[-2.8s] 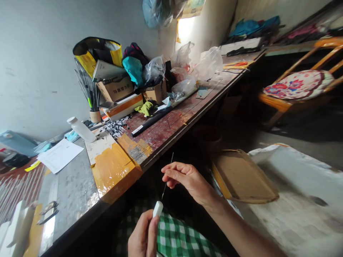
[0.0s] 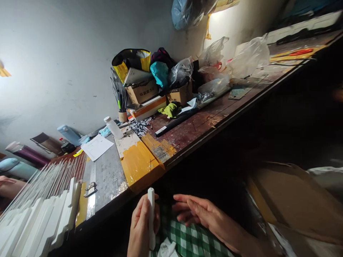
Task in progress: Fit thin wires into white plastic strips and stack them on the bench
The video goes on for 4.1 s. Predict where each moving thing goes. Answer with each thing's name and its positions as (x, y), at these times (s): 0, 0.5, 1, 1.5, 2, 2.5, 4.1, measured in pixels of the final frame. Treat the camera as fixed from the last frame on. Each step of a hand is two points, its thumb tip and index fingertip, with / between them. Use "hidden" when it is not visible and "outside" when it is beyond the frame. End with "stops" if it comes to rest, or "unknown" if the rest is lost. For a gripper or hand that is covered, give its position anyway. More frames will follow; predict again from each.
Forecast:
white plastic strip with thin wire: (152, 218) (149, 223) (143, 229) (141, 226) (131, 219) outside outside
crumpled white cloth: (168, 249) (168, 249) (168, 249) (168, 249) (168, 249) (168, 249) outside
left hand: (147, 197)/(156, 197) (145, 204)/(157, 208) (139, 210)/(150, 216) (141, 213)/(146, 217) (134, 213)/(132, 210) (89, 231)/(93, 236) outside
right hand: (187, 199)/(174, 200) (165, 155)/(160, 154) (162, 155)/(157, 158) (166, 204)/(159, 212) (168, 153)/(160, 157) (134, 190)/(122, 185) outside

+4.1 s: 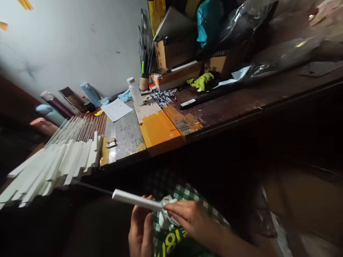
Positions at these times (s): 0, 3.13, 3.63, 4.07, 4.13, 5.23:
white plastic strip with thin wire: hidden (92, 144) (92, 141) (93, 143) (105, 151) (195, 158)
crumpled white cloth: (168, 213) (164, 212) (179, 209) (197, 205) (201, 204) (201, 204)
right hand: (170, 211)/(162, 208) (154, 192)/(154, 206) unknown

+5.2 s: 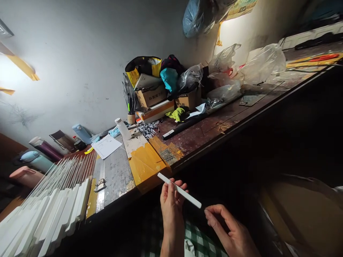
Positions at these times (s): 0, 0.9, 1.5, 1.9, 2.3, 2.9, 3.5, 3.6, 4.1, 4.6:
white plastic strip with thin wire: (180, 191) (179, 187) (178, 191) (179, 193) (181, 196) (176, 193) (174, 197) (173, 197) (177, 201) (176, 199)
left hand: (170, 182)/(173, 180) (173, 175)/(175, 180) (168, 179)/(171, 178) (173, 179)/(174, 184) (172, 181)/(176, 183) (170, 181)/(171, 184) (169, 184)/(172, 189) (167, 184)/(171, 188) (168, 185)/(173, 186) (167, 182)/(172, 185)
right hand: (207, 213)/(207, 218) (202, 207)/(201, 210) (200, 211)/(200, 217) (201, 215)/(201, 224) (202, 216)/(205, 230) (196, 213)/(200, 229) (194, 218)/(199, 230) (191, 216)/(198, 232) (195, 220)/(205, 241) (191, 217)/(199, 241)

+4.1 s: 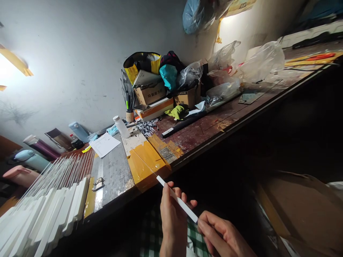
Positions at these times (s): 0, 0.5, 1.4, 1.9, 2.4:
white plastic strip with thin wire: (177, 199) (176, 197) (175, 195) (168, 197) (170, 210)
left hand: (168, 183)/(173, 184) (167, 180)/(172, 183) (169, 180)/(171, 185) (163, 180)/(165, 182) (162, 191)/(177, 195)
right hand: (196, 218)/(205, 239) (192, 215)/(199, 238) (192, 214)/(196, 233) unknown

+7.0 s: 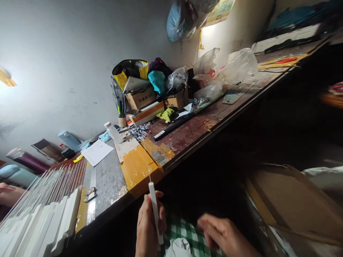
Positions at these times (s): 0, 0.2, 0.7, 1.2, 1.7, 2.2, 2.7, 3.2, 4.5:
white plastic strip with thin wire: (156, 213) (167, 224) (173, 218) (173, 219) (159, 223) (174, 233) (176, 224) (177, 227) (171, 193)
left hand: (149, 195)/(161, 193) (164, 206)/(176, 210) (175, 219)/(176, 215) (174, 219)/(175, 210) (155, 224)/(156, 209) (173, 215)/(180, 221) (177, 221)/(182, 220) (178, 224)/(182, 221) (160, 178)/(163, 177)

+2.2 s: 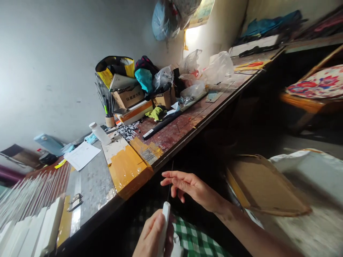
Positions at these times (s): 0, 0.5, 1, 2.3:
white plastic strip with thin wire: (163, 229) (165, 220) (165, 223) (159, 190)
left hand: (162, 211)/(169, 216) (166, 217)/(170, 214) (166, 220)/(171, 215) (149, 176)/(152, 175)
right hand: (173, 179)/(164, 177) (166, 171)/(163, 176) (167, 156)/(165, 159) (183, 211)/(191, 231)

